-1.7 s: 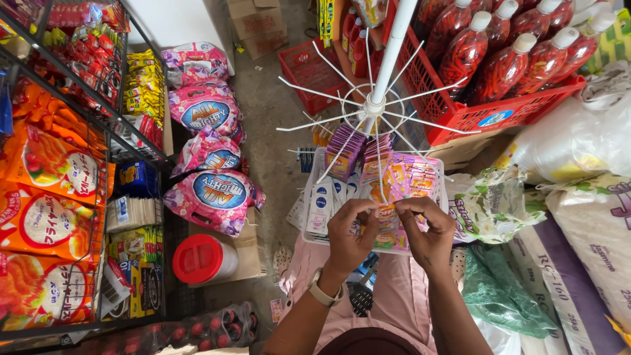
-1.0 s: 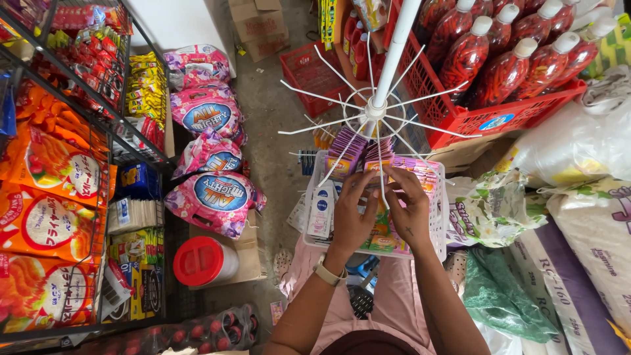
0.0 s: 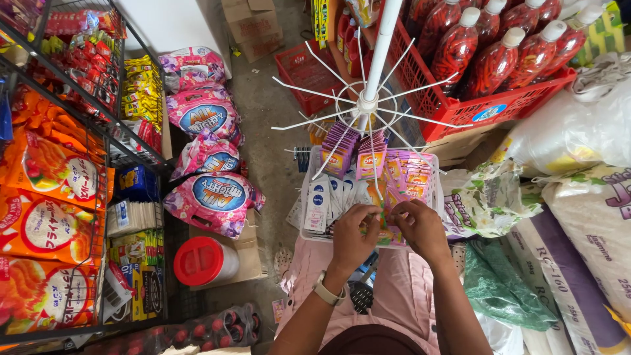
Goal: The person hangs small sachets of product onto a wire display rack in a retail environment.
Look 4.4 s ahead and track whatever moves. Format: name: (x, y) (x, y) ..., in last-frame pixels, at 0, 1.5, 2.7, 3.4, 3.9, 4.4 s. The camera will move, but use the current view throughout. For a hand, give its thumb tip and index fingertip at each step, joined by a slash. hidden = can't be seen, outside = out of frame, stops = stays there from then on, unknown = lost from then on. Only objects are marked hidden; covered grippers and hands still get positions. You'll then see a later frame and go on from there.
pink and orange OFF! sachet: (391, 215) (395, 206) (380, 207) (374, 166) (374, 157) (374, 157)
left hand: (377, 217)/(379, 209) (385, 222)/(372, 198) (364, 204)/(367, 199) (374, 197)/(366, 169) (382, 245)/(381, 233) (368, 276)/(368, 270)
right hand: (394, 217)/(393, 214) (410, 209)/(410, 207) (391, 207)/(385, 199) (374, 182)/(372, 167) (363, 199)/(371, 177) (494, 179)/(495, 183)

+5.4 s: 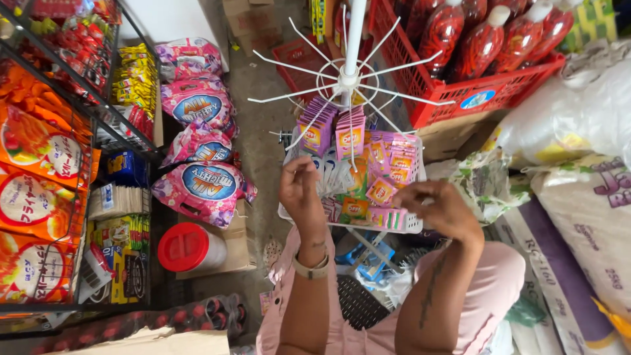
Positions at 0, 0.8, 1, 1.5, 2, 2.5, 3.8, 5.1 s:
pink and orange OFF! sachet: (382, 191) (374, 185) (368, 178) (368, 180) (353, 171) (352, 134) (345, 140) hidden
pink and orange OFF! sachet: hidden hidden hidden hidden hidden hidden (377, 191) (346, 152)
left hand: (316, 168)/(312, 162) (365, 170)/(364, 164) (363, 170)/(361, 165) (357, 180)/(356, 172) (344, 164)/(342, 161) (343, 133)/(341, 131) (345, 171)/(344, 163) (333, 146)/(332, 141)
right hand: (401, 199)/(397, 195) (374, 185)/(375, 176) (373, 183)/(373, 179) (384, 172)/(383, 166) (368, 163)/(368, 156) (360, 142)/(365, 123) (382, 190)/(380, 184) (359, 153)/(365, 144)

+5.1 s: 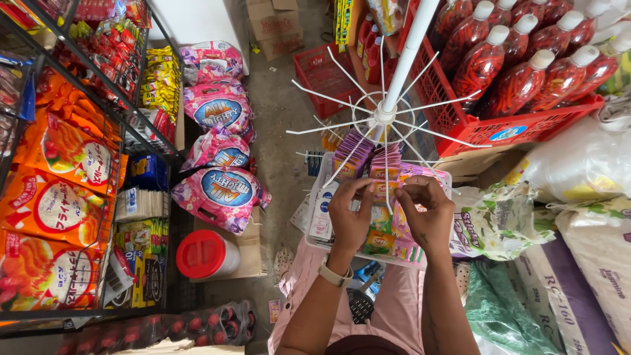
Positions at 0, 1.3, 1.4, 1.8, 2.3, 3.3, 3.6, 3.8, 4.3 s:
pink and orange OFF! sachet: (385, 191) (387, 178) (387, 178) (387, 178) (387, 178) hidden hidden hidden hidden
pink and orange OFF! sachet: hidden (411, 241) (415, 229) (409, 218) (396, 219) (379, 184) (380, 176) (383, 172) (390, 174)
left hand: (373, 187)/(372, 181) (386, 216)/(385, 208) (386, 215)/(384, 207) (394, 213)/(390, 209) (390, 211)/(389, 204) (386, 208)/(377, 179) (385, 214)/(365, 169) (384, 217)/(364, 173) (394, 220)/(390, 203)
right hand: (398, 192)/(406, 183) (424, 240)/(418, 234) (437, 235)/(432, 228) (427, 221)/(426, 215) (403, 216)/(407, 218) (391, 189)/(398, 183) (391, 182)/(398, 178) (392, 181)/(400, 179) (424, 199)/(427, 194)

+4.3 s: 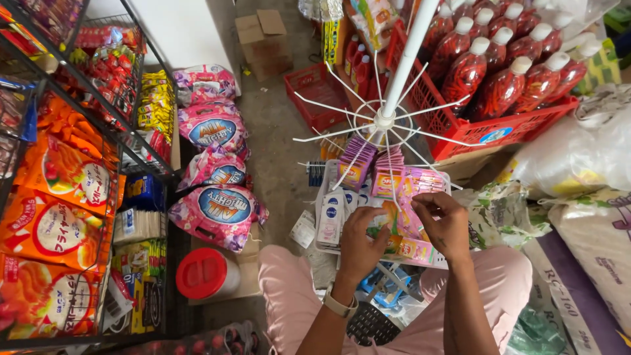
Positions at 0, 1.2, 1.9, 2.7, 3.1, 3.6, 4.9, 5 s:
pink and orange OFF! sachet: hidden (417, 220) (392, 220) (390, 222) (384, 203) (380, 181) stops
left hand: (389, 226)/(383, 210) (402, 214)/(396, 201) (384, 214)/(387, 209) (383, 214)/(383, 213) (377, 202)/(376, 197) (373, 187)/(366, 177) (403, 232)/(400, 210) (402, 227)/(398, 215)
right hand: (415, 204)/(417, 198) (418, 216)/(421, 213) (403, 218)/(401, 215) (398, 226)/(401, 227) (394, 208)/(395, 209) (388, 183)/(390, 184) (410, 228)/(404, 202) (406, 231)/(405, 199)

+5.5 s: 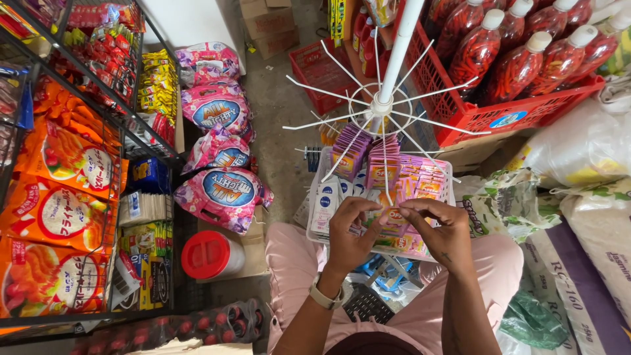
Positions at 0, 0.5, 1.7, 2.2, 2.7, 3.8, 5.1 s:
pink and orange OFF! sachet: (392, 220) (383, 215) (381, 182) (378, 177) stops
pink and orange OFF! sachet: hidden hidden hidden hidden (408, 198) (403, 213) (384, 211)
left hand: (386, 219)/(379, 208) (376, 208)/(373, 206) (366, 186)/(363, 178) (380, 208)/(379, 199) (380, 209)/(379, 199) (397, 206)/(394, 202) (383, 205)/(382, 200)
right hand: (405, 212)/(404, 205) (390, 211)/(391, 205) (424, 195)/(408, 188) (400, 207)/(404, 194) (413, 202)/(419, 202) (418, 213)/(421, 202) (391, 208)/(394, 204)

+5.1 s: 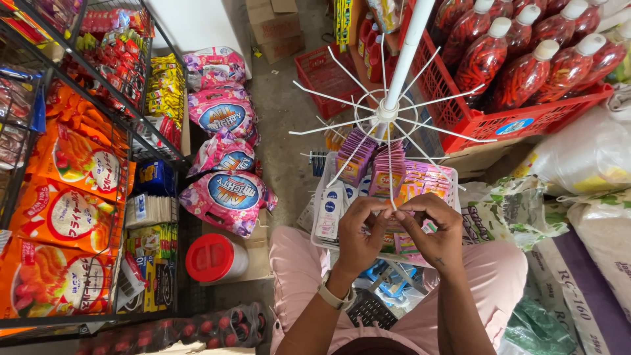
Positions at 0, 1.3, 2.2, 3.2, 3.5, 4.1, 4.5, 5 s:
pink and orange OFF! sachet: (391, 217) (389, 183) (388, 186) (388, 186) hidden hidden hidden hidden
pink and orange OFF! sachet: hidden hidden (411, 225) (396, 220) (393, 203) (389, 175) (390, 186) (390, 186)
left hand: (390, 211)/(389, 205) (382, 176)/(378, 173) (402, 226)/(401, 221) (393, 209)/(391, 206) (391, 196)/(389, 193) (384, 182)/(374, 173) (387, 203)/(382, 195) (413, 217)/(408, 208)
right hand: (398, 214)/(402, 209) (398, 216)/(398, 176) (412, 226)/(412, 210) (404, 214)/(404, 207) (406, 201)/(405, 192) (404, 197)/(407, 179) (417, 234)/(418, 214) (410, 252)/(409, 220)

